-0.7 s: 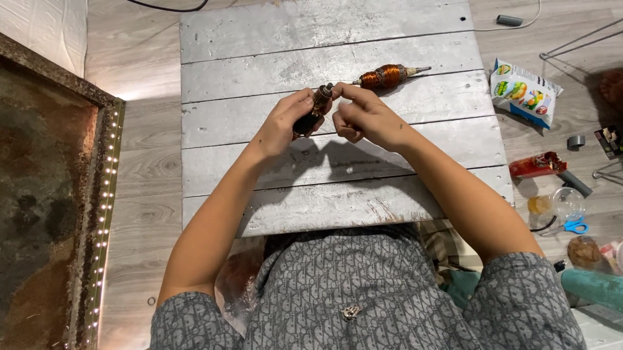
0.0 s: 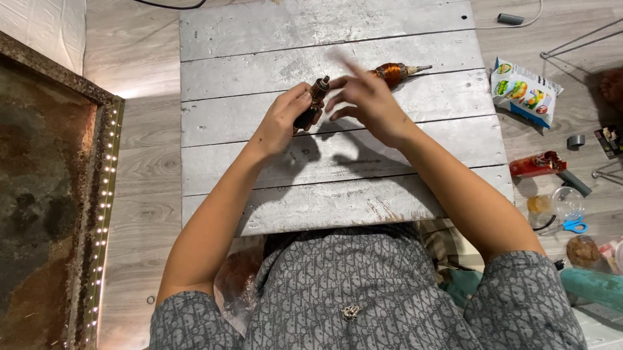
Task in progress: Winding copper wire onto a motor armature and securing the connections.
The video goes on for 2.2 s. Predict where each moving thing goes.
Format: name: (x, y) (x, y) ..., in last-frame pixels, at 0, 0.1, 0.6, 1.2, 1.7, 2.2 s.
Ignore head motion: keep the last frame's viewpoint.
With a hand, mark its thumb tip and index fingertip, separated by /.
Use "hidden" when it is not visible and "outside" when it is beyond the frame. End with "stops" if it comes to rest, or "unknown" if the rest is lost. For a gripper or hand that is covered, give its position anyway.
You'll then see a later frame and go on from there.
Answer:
dark motor armature with copper wire: (311, 104) (311, 105) (317, 111) (329, 132) (314, 107) (333, 144)
left hand: (308, 96)/(315, 107) (309, 92)/(317, 111) (319, 99)/(327, 116) (332, 131)/(324, 142) (312, 95)/(316, 121) (330, 140)/(317, 160)
right hand: (338, 90)/(333, 51) (331, 108)/(317, 86) (345, 107)/(342, 116) (341, 108)/(335, 110) (336, 115)/(333, 114) (345, 112)/(342, 113)

